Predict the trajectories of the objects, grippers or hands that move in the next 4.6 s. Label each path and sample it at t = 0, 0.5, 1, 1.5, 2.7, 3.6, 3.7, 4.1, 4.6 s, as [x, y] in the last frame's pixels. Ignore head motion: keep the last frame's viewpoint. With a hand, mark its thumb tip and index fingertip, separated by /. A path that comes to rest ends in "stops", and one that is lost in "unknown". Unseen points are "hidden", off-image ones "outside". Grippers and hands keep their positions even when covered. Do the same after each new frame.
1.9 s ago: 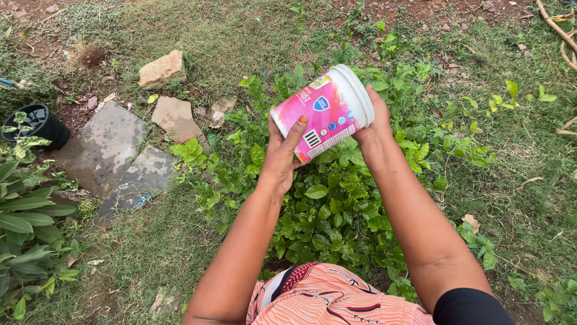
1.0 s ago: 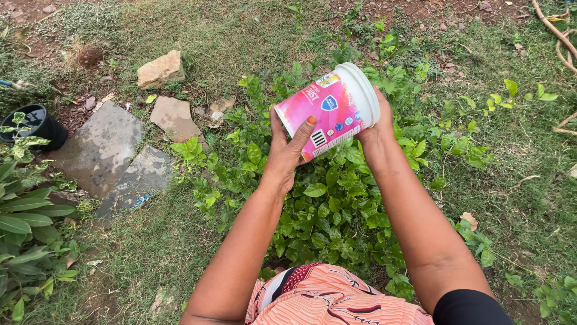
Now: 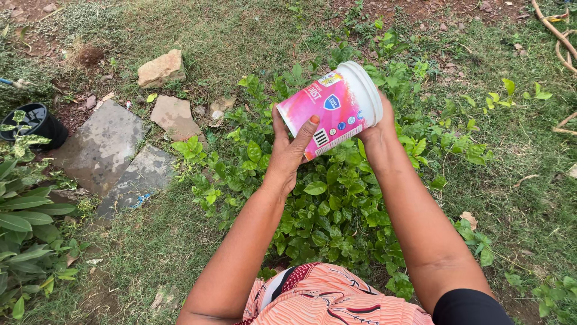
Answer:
left hand: [314, 121]/[272, 108] [318, 122]/[277, 106] [314, 114]/[280, 99] [283, 116]/[286, 111] [289, 112]/[283, 101] [288, 110]/[275, 96] [287, 109]/[276, 96] [293, 107]/[276, 92] [303, 107]/[278, 89]
right hand: [373, 85]/[356, 79] [373, 90]/[359, 82] [374, 88]/[358, 79] [387, 96]/[364, 89] [368, 101]/[353, 94] [359, 100]/[347, 90] [358, 101]/[347, 92] [362, 100]/[351, 90] [365, 97]/[354, 86]

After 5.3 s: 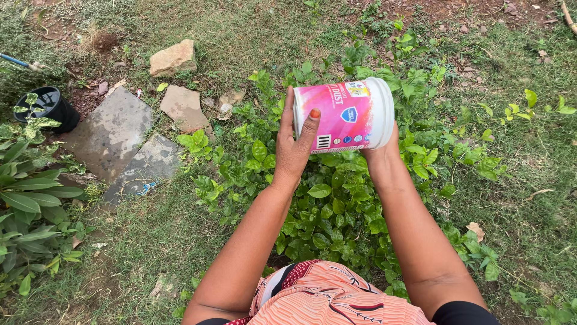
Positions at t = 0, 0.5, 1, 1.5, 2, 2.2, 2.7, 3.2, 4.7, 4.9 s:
white plastic tub with pink label: [343, 116] [356, 116] [364, 120] [329, 124] [312, 150] [296, 148] [193, 133] [88, 113] [36, 41] [25, 29]
left hand: [315, 114]/[289, 88] [337, 120]/[301, 79] [358, 133]/[314, 76] [298, 131]/[274, 104] [268, 160]/[300, 157] [253, 163]/[287, 158] [161, 159]/[190, 146] [75, 152]/[96, 146] [49, 72]/[61, 71] [39, 61]/[49, 61]
right hand: [381, 102]/[370, 90] [378, 90]/[367, 84] [377, 91]/[365, 82] [371, 117]/[357, 108] [350, 139]/[342, 127] [325, 149]/[323, 127] [209, 143]/[213, 134] [100, 122]/[104, 113] [19, 38]/[11, 26] [7, 24]/outside

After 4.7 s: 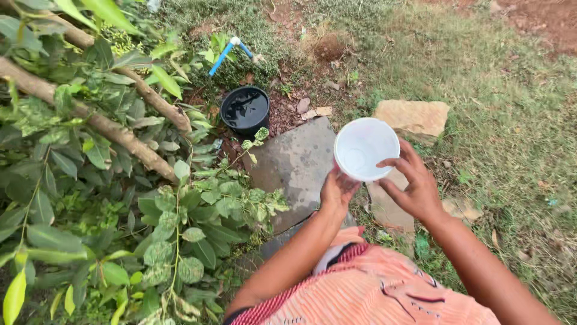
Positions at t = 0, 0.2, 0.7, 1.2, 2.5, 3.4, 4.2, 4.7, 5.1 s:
white plastic tub with pink label: [365, 152] [343, 107] [278, 68] [260, 81] [257, 117] [245, 111] [246, 122] [245, 122] [252, 112]
left hand: [334, 169]/[343, 168] [318, 132]/[325, 131] [269, 101]/[275, 102] [258, 99]/[261, 102] [256, 122]/[257, 128] [255, 122]/[253, 126] [251, 122]/[248, 128] [250, 122]/[248, 128] [254, 115]/[249, 119]
right hand: [380, 184]/[383, 165] [353, 126]/[355, 108] [291, 63]/[289, 50] [264, 71]/[265, 68] [257, 111]/[265, 110] [250, 95]/[244, 95] [234, 63]/[229, 66] [238, 66]/[231, 68] [244, 70]/[235, 64]

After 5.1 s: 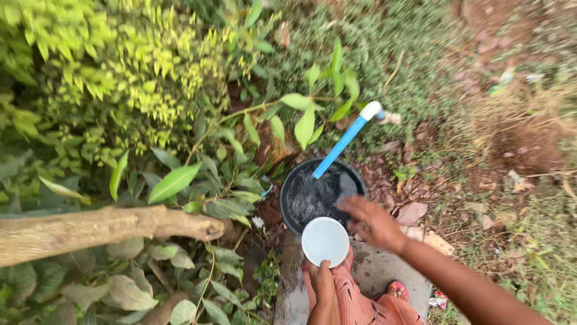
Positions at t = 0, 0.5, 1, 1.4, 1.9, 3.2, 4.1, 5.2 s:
white plastic tub with pink label: [325, 242] [420, 247] outside outside outside outside outside outside
left hand: [326, 260]/[315, 248] [395, 264]/[386, 229] [433, 239]/[481, 250] [526, 316]/outside [505, 308]/[540, 316] [473, 310]/outside [456, 283]/[496, 304] [409, 262]/[443, 264]
right hand: [350, 225]/[340, 206] [450, 299]/[460, 284] outside outside outside outside outside outside

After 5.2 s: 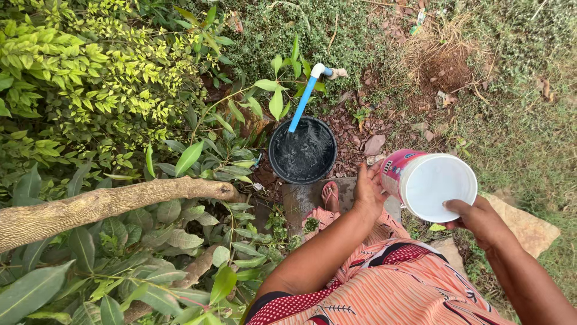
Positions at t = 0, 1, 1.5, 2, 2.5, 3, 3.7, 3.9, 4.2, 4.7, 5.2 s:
white plastic tub with pink label: [430, 185] [399, 161] [395, 156] [393, 162] [391, 157] [389, 156] [388, 160] [390, 163] [392, 168] [393, 172] [385, 174]
blue pipe spout with white elbow: [305, 99] [305, 99] [305, 99] [305, 99] [305, 99] [305, 99] [305, 95] [303, 95] [296, 87] [294, 73] [294, 73]
left hand: [361, 164]/[383, 160] [351, 153]/[361, 150] [352, 148]/[359, 144] [322, 134]/[326, 128] [307, 124]/[306, 127] [302, 121]/[301, 124] [290, 125]/[299, 122] [288, 120]/[293, 121] [280, 112]/[283, 112] [282, 111]/[276, 108] [361, 152]/[367, 155]
right hand: [449, 203]/[444, 201] [418, 173]/[414, 175] [412, 166]/[408, 168] [409, 168]/[408, 169] [405, 163]/[407, 161] [401, 162]/[406, 159] [400, 165]/[406, 163] [402, 168]/[406, 164] [404, 174]/[406, 170] [405, 179]/[406, 164] [399, 186]/[404, 176]

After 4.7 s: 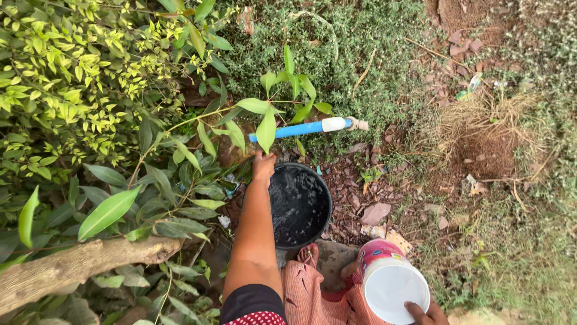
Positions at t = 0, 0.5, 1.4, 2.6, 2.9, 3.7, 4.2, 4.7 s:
white plastic tub with pink label: [394, 283] [386, 301] outside outside outside outside outside outside
left hand: [275, 155]/[268, 148] [361, 260]/[368, 261] outside outside outside outside outside outside
right hand: [407, 301]/[413, 277] outside/[410, 309] outside outside outside outside outside outside

